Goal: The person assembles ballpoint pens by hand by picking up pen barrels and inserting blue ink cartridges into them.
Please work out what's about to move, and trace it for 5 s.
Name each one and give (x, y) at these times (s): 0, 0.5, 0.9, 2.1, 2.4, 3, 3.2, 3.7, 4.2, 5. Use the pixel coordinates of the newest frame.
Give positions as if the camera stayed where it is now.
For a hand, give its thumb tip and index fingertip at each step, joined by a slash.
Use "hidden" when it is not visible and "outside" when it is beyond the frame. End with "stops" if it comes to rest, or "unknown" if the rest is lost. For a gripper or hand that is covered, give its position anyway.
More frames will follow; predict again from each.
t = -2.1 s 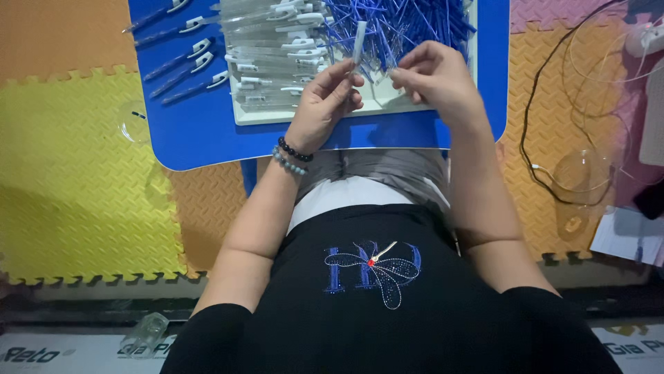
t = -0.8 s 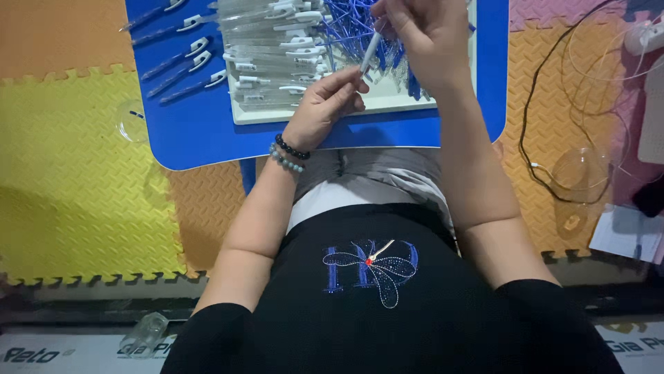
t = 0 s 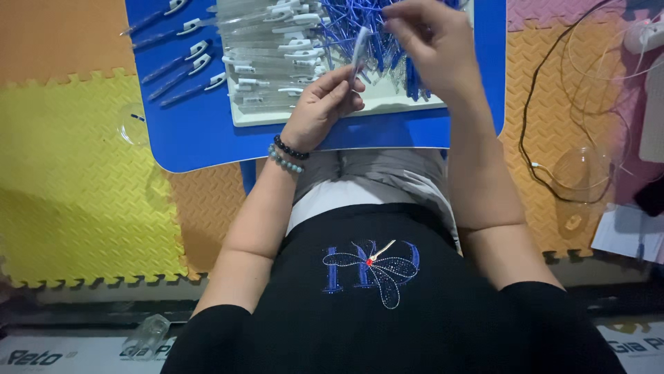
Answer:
clear pen barrel with white clip: (355, 66) (356, 66) (356, 68) (355, 65) (350, 64) (367, 50) (363, 46) (364, 51) (358, 46) (370, 57)
blue plastic pen insert: hidden hidden hidden hidden hidden hidden hidden (431, 37) (377, 54) (398, 15)
left hand: (347, 86)/(360, 67) (346, 88)/(359, 70) (347, 88)/(359, 70) (347, 88)/(359, 69) (346, 85)/(357, 66) (361, 68)/(364, 43) (358, 66)/(363, 44) (357, 69)/(362, 47) (355, 67)/(358, 46) (361, 75)/(369, 55)
right hand: (391, 22)/(384, 12) (373, 10)/(370, 16) (367, 21)/(364, 19) (370, 22)/(359, 19) unknown

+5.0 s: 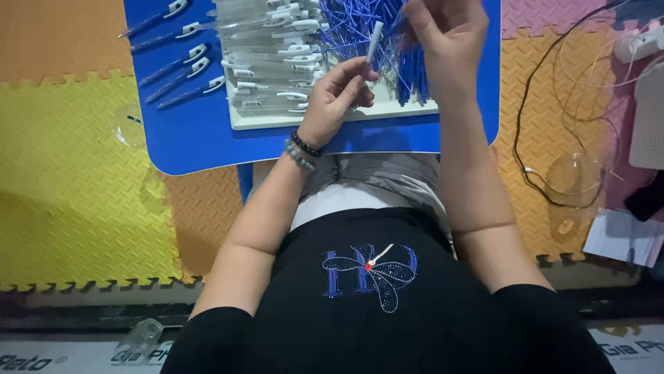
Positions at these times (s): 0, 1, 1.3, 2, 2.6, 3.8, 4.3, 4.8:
blue plastic pen insert: (397, 23) (387, 23) (386, 24) (375, 17) (374, 20) hidden hidden hidden
right hand: (407, 2)/(415, 2) outside/(386, 2) outside outside/(376, 7) outside/(381, 13) (378, 4)/(371, 9) (377, 14)/(368, 13) (376, 17)/(376, 25)

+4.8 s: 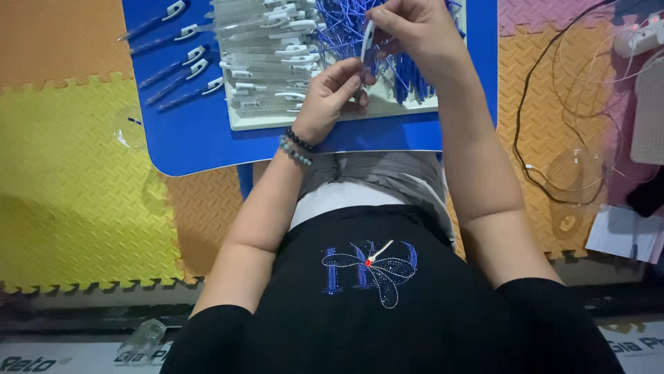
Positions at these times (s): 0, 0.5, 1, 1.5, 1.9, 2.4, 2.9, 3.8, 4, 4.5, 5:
clear pen barrel with white clip: (363, 60) (365, 60) (368, 64) (368, 65) (364, 61) (361, 64) (163, 75) (172, 73) stops
clear pen barrel with white clip: hidden hidden hidden hidden hidden hidden hidden hidden (252, 13) (325, 31) (355, 63)
left hand: (358, 80)/(365, 64) (360, 81)/(367, 63) (361, 83)/(368, 65) (361, 83)/(369, 65) (357, 81)/(364, 63) (351, 81)/(359, 61) (151, 83)/(164, 68) (252, 21)/(254, 17) (268, 24)/(264, 15) (322, 37)/(323, 18) (353, 72)/(358, 53)
right hand: (372, 15)/(373, 23) (372, 16)/(378, 25) (374, 17)/(384, 25) (374, 17)/(383, 24) (372, 14)/(370, 24) (390, 6)/(385, 0) (438, 9)/(430, 4) (393, 63)/(388, 53) (392, 65)/(386, 51) (393, 64)/(390, 65) (385, 50)/(383, 43)

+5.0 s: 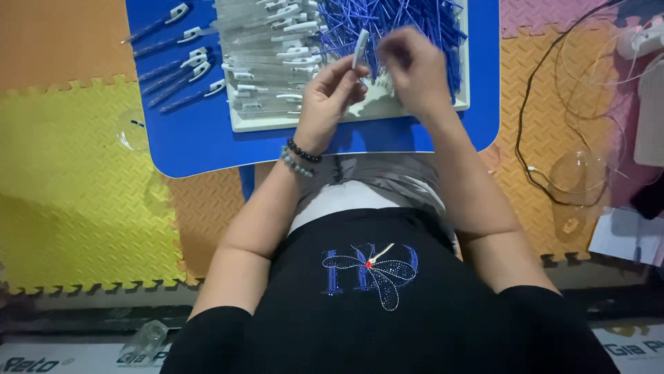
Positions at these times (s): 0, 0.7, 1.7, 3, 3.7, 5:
thin blue ink cartridge: hidden hidden (394, 57) (397, 16) (377, 31) hidden
right hand: (384, 54)/(382, 47) (382, 23)/(386, 16) (389, 64)/(393, 49) outside (383, 17)/(389, 6) (376, 65)/(381, 42)

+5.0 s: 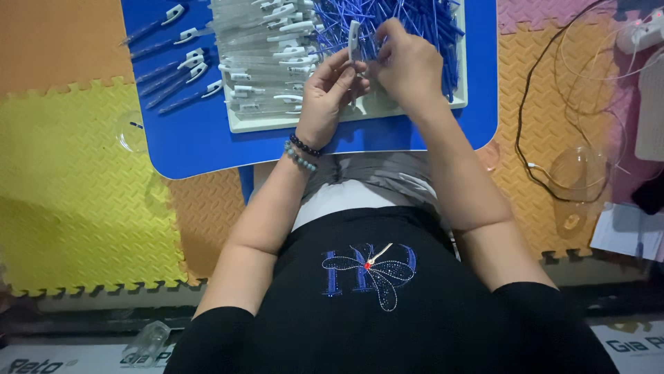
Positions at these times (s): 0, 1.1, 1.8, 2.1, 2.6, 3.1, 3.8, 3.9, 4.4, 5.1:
clear pen barrel with white clip: (353, 60) (364, 68) stops
blue plastic pen insert: hidden (390, 13) (379, 25) (375, 25) (376, 26) (374, 25) hidden hidden hidden hidden
left hand: (351, 74)/(353, 52) (360, 78)/(364, 54) (358, 78)/(365, 55) stops
right hand: (375, 63)/(379, 40) outside (378, 6)/outside (382, 6)/(374, 3) (375, 10)/outside (373, 15)/(376, 7) (373, 25)/(376, 28) (375, 27)/(376, 30) (375, 29)/(380, 31) (377, 26)/(381, 35)

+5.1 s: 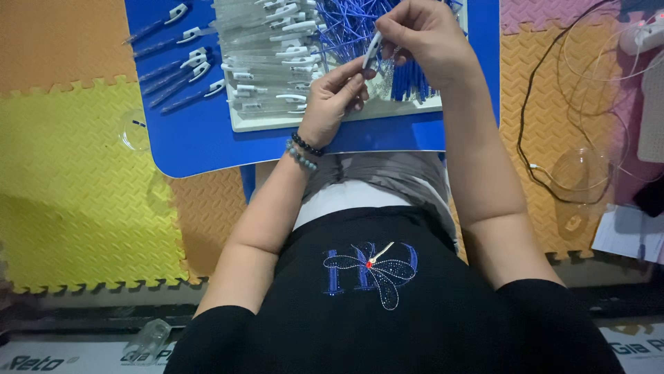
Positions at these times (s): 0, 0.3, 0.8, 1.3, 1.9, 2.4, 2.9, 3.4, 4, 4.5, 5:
clear pen barrel with white clip: (364, 68) (366, 66) (217, 41) (199, 57) (178, 77) stops
clear pen barrel with white clip: hidden hidden hidden hidden (238, 11) (295, 22) (366, 55) (373, 62) (373, 64) (358, 49) (358, 51)
left hand: (361, 79)/(369, 58) (362, 79)/(368, 57) (223, 39)/(219, 14) (188, 60)/(184, 36) (223, 22)/(233, 14) (301, 37)/(289, 9) (367, 74)/(370, 49) (368, 79)/(372, 53) (367, 79)/(371, 53) (363, 74)/(359, 44) (362, 76)/(359, 48)
right hand: (378, 25)/(383, 34) (379, 22)/(374, 28) (420, 5)/(411, 5) (421, 15)/(416, 8) (406, 35)/(404, 33) (382, 53)/(387, 47) (397, 27)/(392, 21) (394, 17)/(401, 11) (399, 17)/(397, 19) (413, 45)/(419, 47) (403, 37)/(408, 46)

